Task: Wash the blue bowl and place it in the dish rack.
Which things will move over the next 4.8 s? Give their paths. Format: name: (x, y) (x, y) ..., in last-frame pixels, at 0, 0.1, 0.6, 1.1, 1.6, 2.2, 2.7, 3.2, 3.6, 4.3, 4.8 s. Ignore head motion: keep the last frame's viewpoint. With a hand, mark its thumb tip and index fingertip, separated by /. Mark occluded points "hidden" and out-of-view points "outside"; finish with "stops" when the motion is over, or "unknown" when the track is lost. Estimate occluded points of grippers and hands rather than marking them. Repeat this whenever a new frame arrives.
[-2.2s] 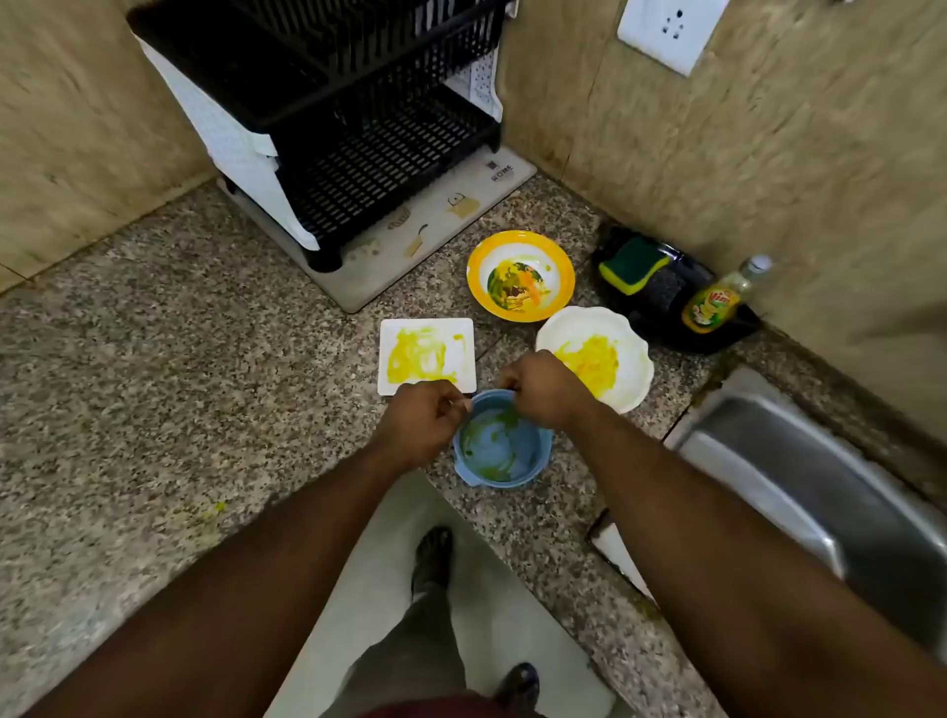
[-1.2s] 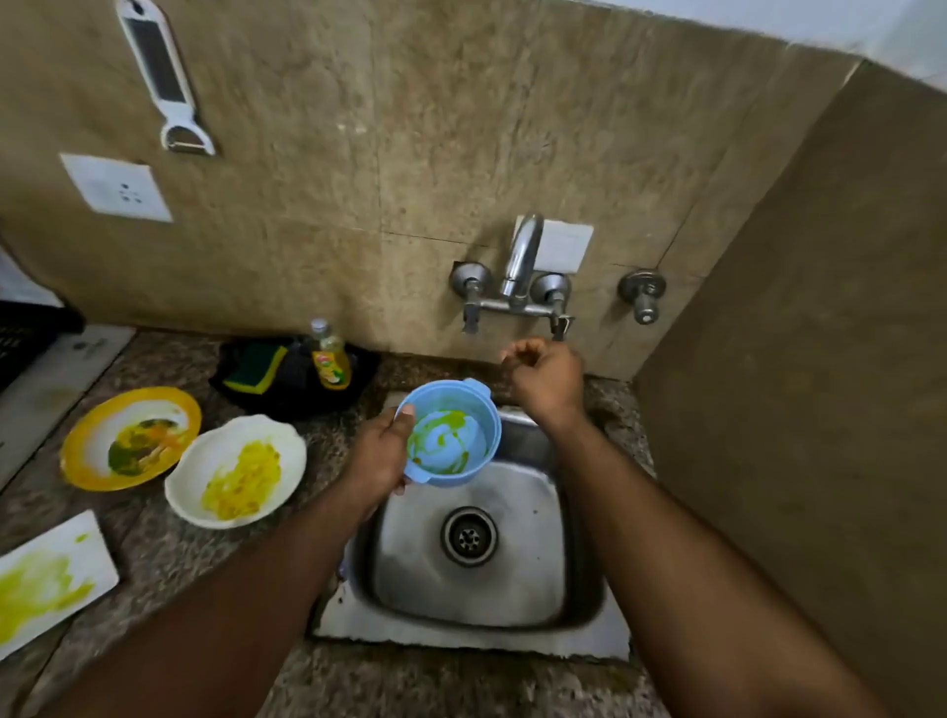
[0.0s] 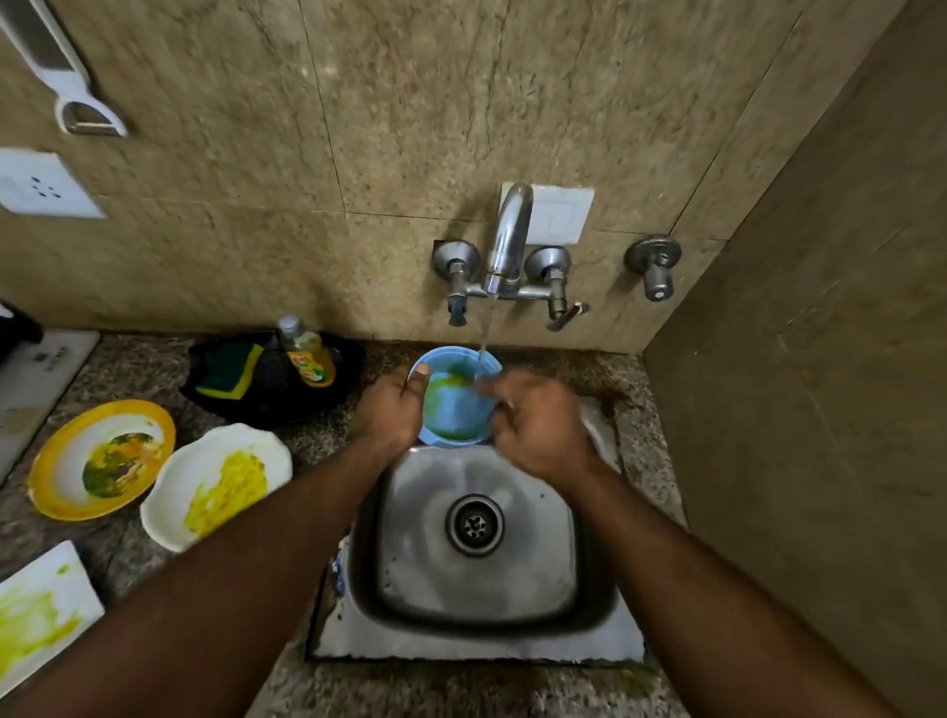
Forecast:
blue plastic bowl: (454, 395) (449, 394) (441, 408) (444, 392) (440, 389) (450, 411) (453, 422) (455, 415) (454, 423) (472, 408) (472, 410)
left hand: (423, 359)/(420, 387) (421, 355)/(415, 372) (415, 376)/(404, 389) (412, 397)/(425, 379) (403, 384)/(410, 366) (424, 434)/(432, 400) (416, 432)/(435, 414) (425, 439)/(435, 415) (422, 444)/(438, 410) (438, 392)/(452, 401) (437, 389)/(454, 393)
right hand: (499, 408)/(479, 382) (478, 456)/(457, 441) (491, 429)/(478, 438) (493, 428)/(477, 424) (489, 440)/(466, 425) (484, 455)/(485, 446) (502, 443)/(483, 424) (505, 446)/(491, 428) (504, 461)/(495, 456) (442, 493)/(441, 463) (460, 498)/(454, 465)

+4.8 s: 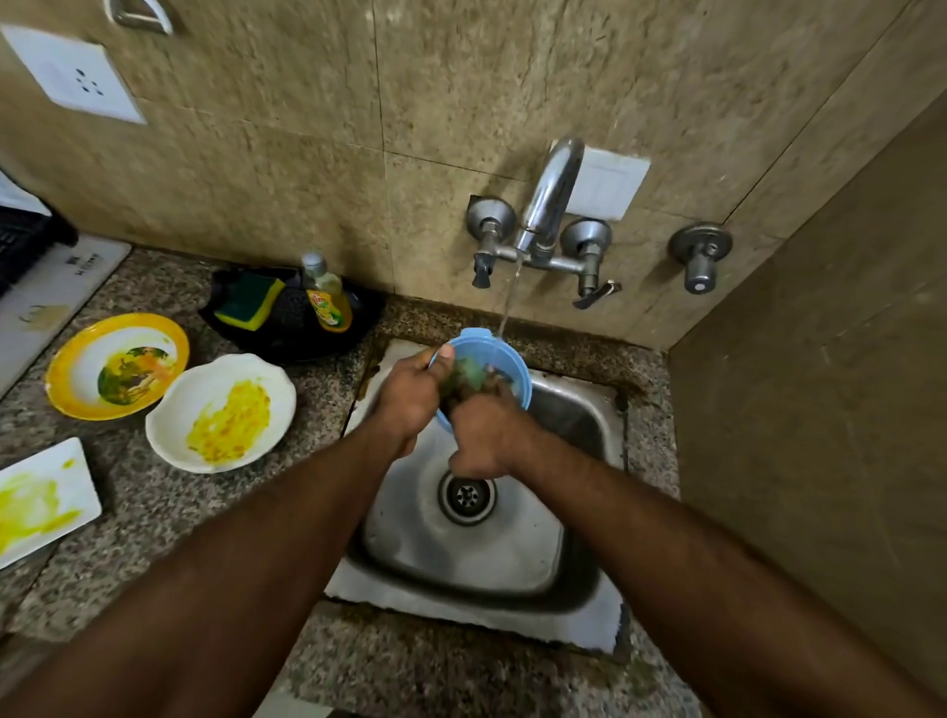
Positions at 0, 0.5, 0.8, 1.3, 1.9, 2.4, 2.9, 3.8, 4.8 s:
blue plastic bowl: (482, 376) (477, 381) (459, 404) (458, 405) (454, 401) (467, 353) (472, 351) (468, 425) (470, 371)
left hand: (450, 348)/(467, 355) (447, 349)/(462, 357) (447, 362)/(458, 371) (422, 413)/(450, 372) (440, 391)/(439, 378) (449, 371)/(450, 338) (446, 375)/(450, 341) (478, 378)/(468, 394) (464, 375)/(461, 357)
right hand: (455, 460)/(455, 429) (461, 462)/(460, 432) (505, 441)/(496, 437) (482, 455)/(488, 440) (455, 470)/(462, 466) (502, 411)/(501, 402) (487, 422)/(480, 412) (471, 433)/(470, 417) (493, 429)/(472, 375)

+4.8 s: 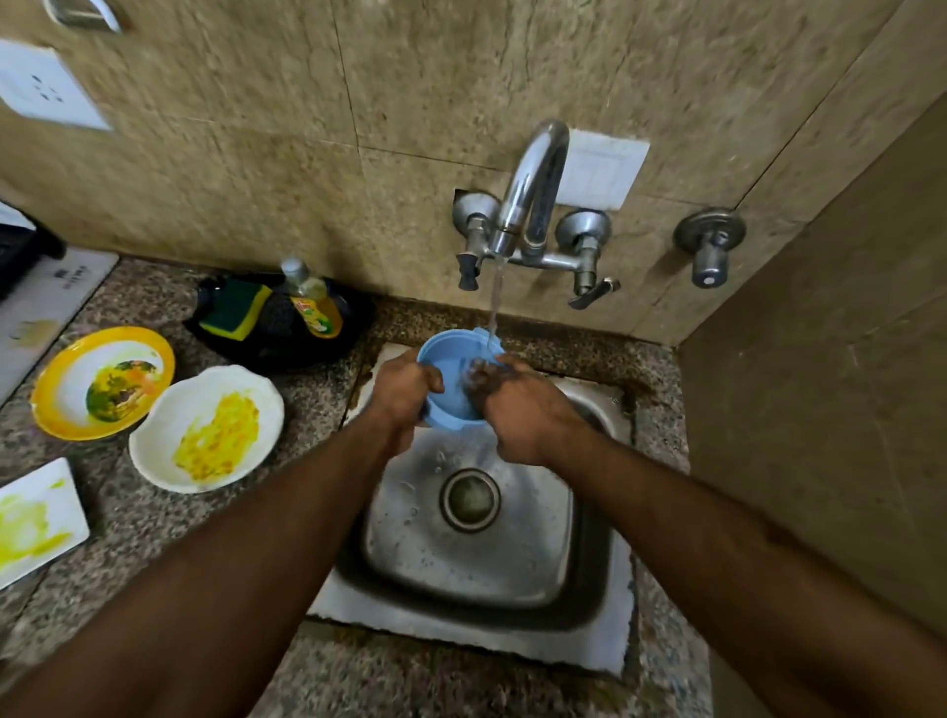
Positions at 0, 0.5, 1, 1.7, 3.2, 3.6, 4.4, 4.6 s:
blue plastic bowl: (460, 379) (476, 366) (490, 370) (474, 377) (476, 411) (480, 404) (466, 400) (457, 400)
left hand: (452, 385)/(451, 364) (440, 345)/(463, 353) (462, 353)/(483, 354) (449, 356)/(481, 330) (466, 385)/(457, 382) (464, 370)/(478, 383) (461, 363)/(478, 365) (451, 358)/(470, 359)
right hand: (487, 440)/(464, 382) (491, 425)/(483, 399) (489, 415)/(489, 389) (488, 437)/(469, 419) (504, 440)/(504, 424) (510, 382)/(500, 358) (473, 355)/(477, 333) (460, 388)/(461, 343)

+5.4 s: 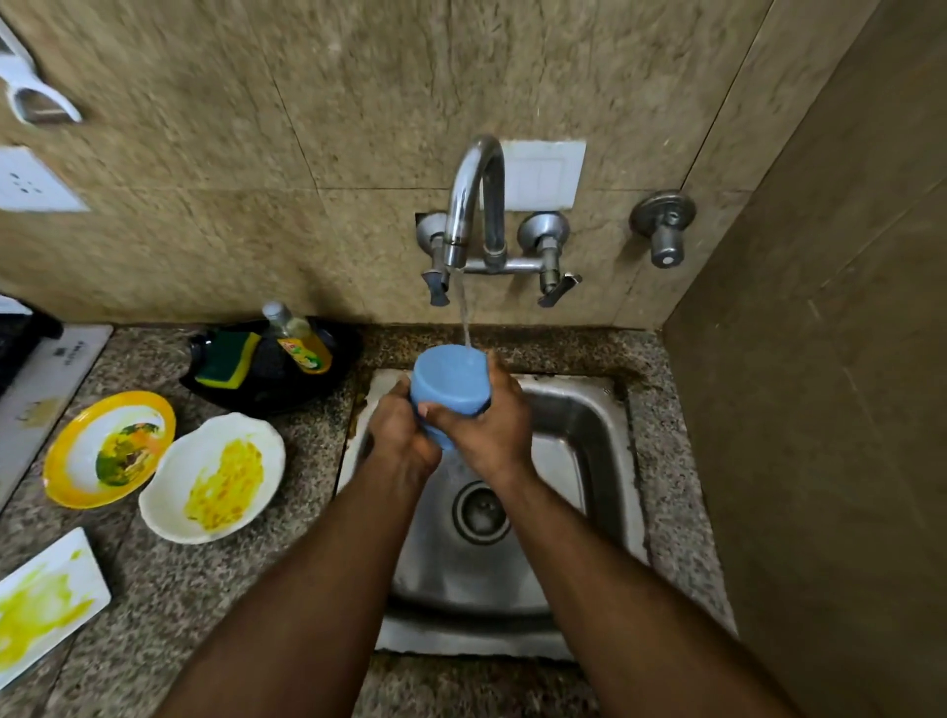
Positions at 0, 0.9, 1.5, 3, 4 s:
blue plastic bowl: (451, 388) (456, 390) (467, 377) (462, 380) (497, 384)
left hand: (410, 382)/(445, 381) (449, 388)/(463, 383) (434, 358)/(467, 366) (429, 386)/(448, 384) (496, 389)/(496, 390)
right hand: (419, 412)/(478, 356) (466, 394)/(465, 358) (441, 386)/(472, 365) (451, 387)/(494, 359) (527, 362)/(480, 376)

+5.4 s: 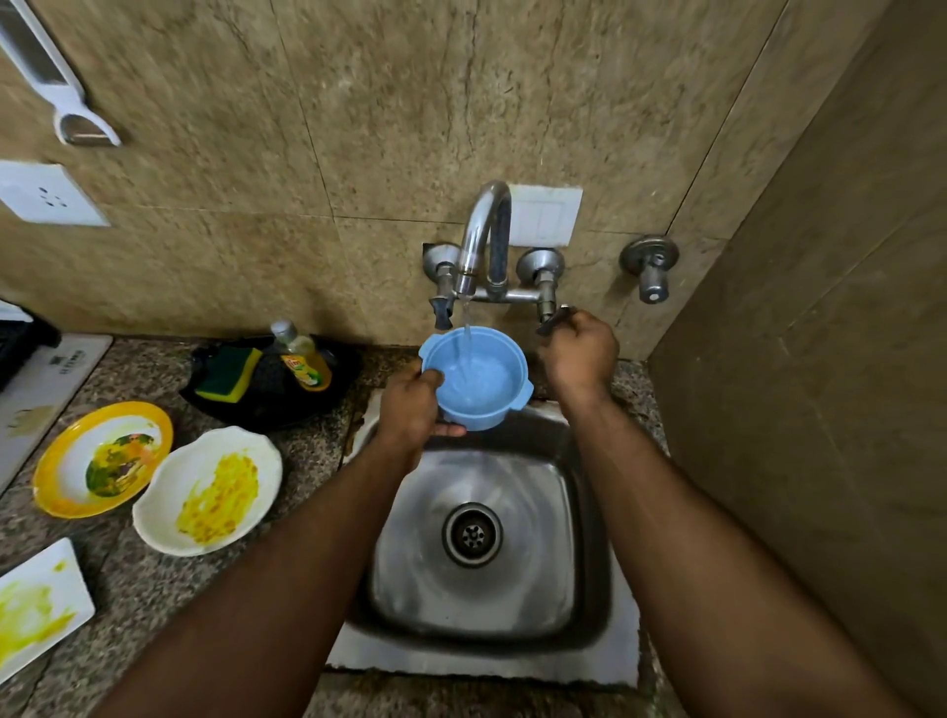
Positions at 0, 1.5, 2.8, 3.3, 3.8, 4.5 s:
blue plastic bowl: (476, 378) (474, 470) (452, 476) (431, 486) (430, 491) (429, 494)
left hand: (440, 375)/(444, 362) (448, 474)/(456, 470) (416, 468)/(431, 466) (391, 553)/(357, 506) (384, 545)/(350, 511) (383, 544)/(350, 516)
right hand: (558, 329)/(545, 327) (497, 472)/(495, 433) (429, 493)/(466, 431) (410, 514)/(453, 443) (406, 516)/(451, 452) (407, 516)/(448, 457)

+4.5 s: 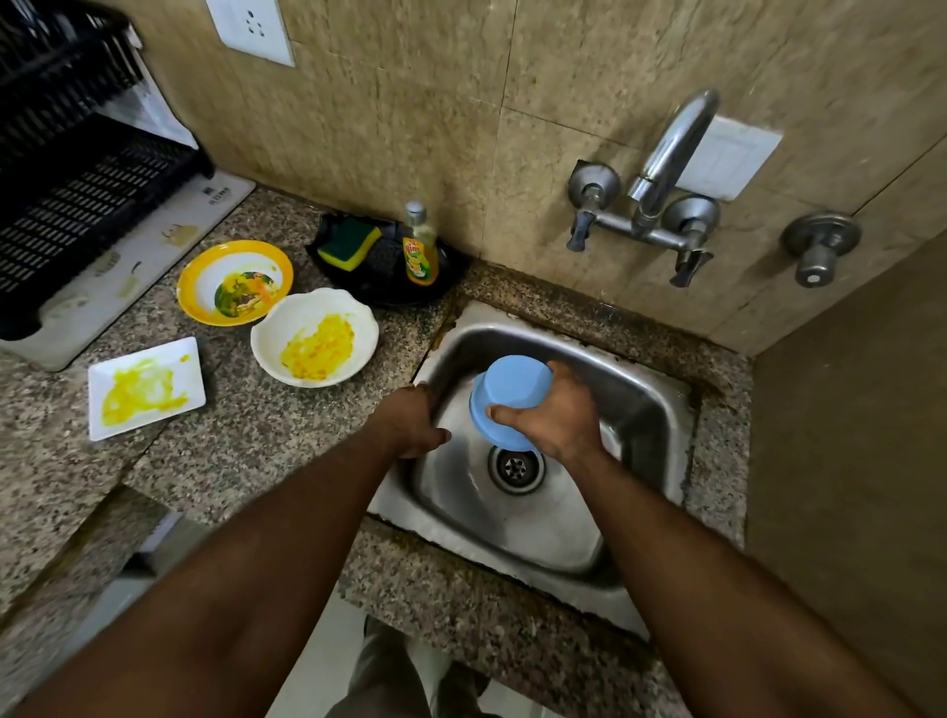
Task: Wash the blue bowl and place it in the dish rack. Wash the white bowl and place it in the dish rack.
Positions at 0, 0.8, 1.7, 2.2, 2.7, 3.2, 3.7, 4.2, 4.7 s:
blue plastic bowl: (513, 400) (229, 408) (69, 177) (99, 181) (113, 190) (102, 162) stops
white scalloped bowl: (314, 338) (314, 338) (314, 338) (314, 338) (314, 338) (314, 338) (314, 338) (322, 337) (354, 366)
left hand: (451, 433)/(425, 402) (165, 416)/(166, 407) (80, 248)/(55, 244) (89, 245)/(80, 245) (93, 251)/(80, 242) (72, 225)/(72, 245) (204, 357)/(198, 351) (300, 449)/(278, 415) (291, 389)/(302, 424)
right hand: (489, 411)/(537, 375) (213, 379)/(232, 386) (38, 177)/(86, 143) (70, 168)/(99, 148) (82, 176)/(110, 149) (84, 203)/(110, 167) (231, 333)/(252, 304) (334, 360)/(356, 358) (383, 390)/(389, 388)

